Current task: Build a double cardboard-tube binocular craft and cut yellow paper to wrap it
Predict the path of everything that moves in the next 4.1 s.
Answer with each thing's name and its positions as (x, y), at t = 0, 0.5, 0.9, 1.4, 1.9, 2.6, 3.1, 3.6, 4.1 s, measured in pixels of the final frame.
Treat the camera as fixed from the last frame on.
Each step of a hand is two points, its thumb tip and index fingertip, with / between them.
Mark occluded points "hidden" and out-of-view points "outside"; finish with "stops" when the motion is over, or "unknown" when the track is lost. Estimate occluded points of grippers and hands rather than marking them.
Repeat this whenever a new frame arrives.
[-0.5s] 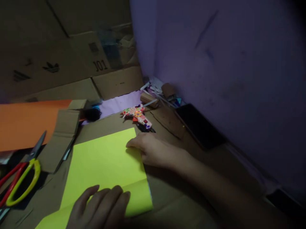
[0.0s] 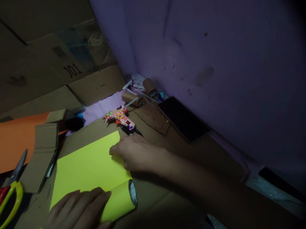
yellow paper rolled around a cardboard tube: (93, 181) (87, 184) (79, 193) (83, 193) (83, 193) (86, 191) (73, 203) outside (69, 188)
right hand: (125, 160)/(116, 158) (123, 158)/(116, 160) (127, 202)/(116, 204) (125, 188)/(119, 189) (122, 190)/(117, 188) (122, 191)/(119, 185) (122, 184)/(128, 166) unknown

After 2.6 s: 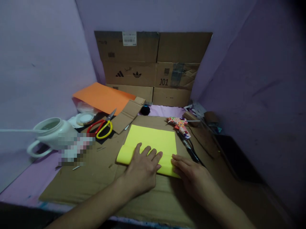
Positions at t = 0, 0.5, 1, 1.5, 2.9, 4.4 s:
yellow paper rolled around a cardboard tube: (150, 150) (150, 150) (168, 145) (175, 140) (153, 162) (137, 149)
left hand: (158, 163)/(163, 153) (156, 168)/(162, 153) (145, 161)/(160, 152) (133, 144)/(120, 125) (129, 150)/(121, 152) (139, 150)/(136, 142)
right hand: (177, 166)/(169, 162) (192, 159)/(190, 155) (194, 209)/(172, 151) (202, 172)/(190, 155) (212, 177)/(191, 159) (155, 168)/(154, 153)

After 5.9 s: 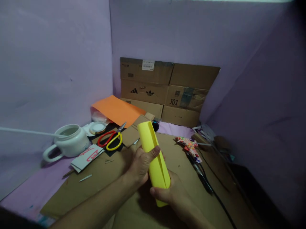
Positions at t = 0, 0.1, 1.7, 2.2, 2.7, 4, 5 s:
yellow paper rolled around a cardboard tube: (155, 163) (157, 163) (160, 144) (164, 147) (170, 150) (172, 149) (190, 146)
left hand: (161, 145)/(157, 150) (163, 145)/(159, 150) (158, 148)/(156, 142) unknown
right hand: (150, 192)/(151, 176) (151, 191)/(152, 176) (231, 175)/(189, 145) (178, 165)/(169, 156) (185, 159)/(177, 150) (197, 155)/(183, 153) (208, 145)/(197, 138)

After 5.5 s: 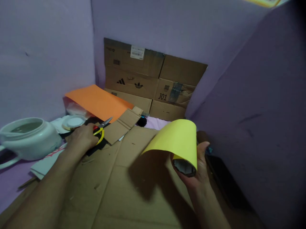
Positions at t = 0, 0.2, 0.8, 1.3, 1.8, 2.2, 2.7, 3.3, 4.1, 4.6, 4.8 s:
yellow paper rolled around a cardboard tube: (177, 144) (172, 142) (209, 133) (221, 132) (223, 134) (208, 133) (206, 133) (205, 133) (201, 133) (195, 130) (194, 133)
scissors with red and yellow handles: (97, 131) (96, 125) (122, 150) (149, 176) (147, 172) (150, 173) (150, 172) (150, 173) (149, 171) stops
left hand: (96, 137)/(97, 130) (97, 128)/(91, 121) unknown
right hand: (206, 140)/(186, 135) (208, 140)/(188, 135) (231, 144)/(210, 131) (244, 152)/(227, 136) (245, 151)/(226, 134) (218, 153)/(206, 137) (214, 152)/(201, 135) (214, 152)/(203, 137) (205, 153)/(194, 136) (195, 155)/(189, 136) (193, 155)/(185, 137)

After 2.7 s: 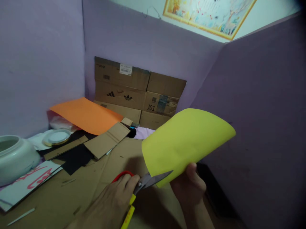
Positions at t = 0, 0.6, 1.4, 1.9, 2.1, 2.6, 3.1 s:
yellow paper rolled around a cardboard tube: (185, 142) (184, 143) (181, 143) (175, 141) (175, 144) (170, 137) (162, 141)
left hand: (125, 197)/(138, 180) (124, 201)/(139, 183) (119, 198)/(138, 182) (120, 191)/(136, 182) (120, 195)/(137, 179) (121, 191)/(134, 163) unknown
right hand: (191, 161)/(181, 144) (191, 160)/(183, 147) (184, 162)/(175, 146) (176, 165)/(171, 147) (174, 165)/(168, 147) (173, 165)/(168, 151) (167, 167)/(162, 149)

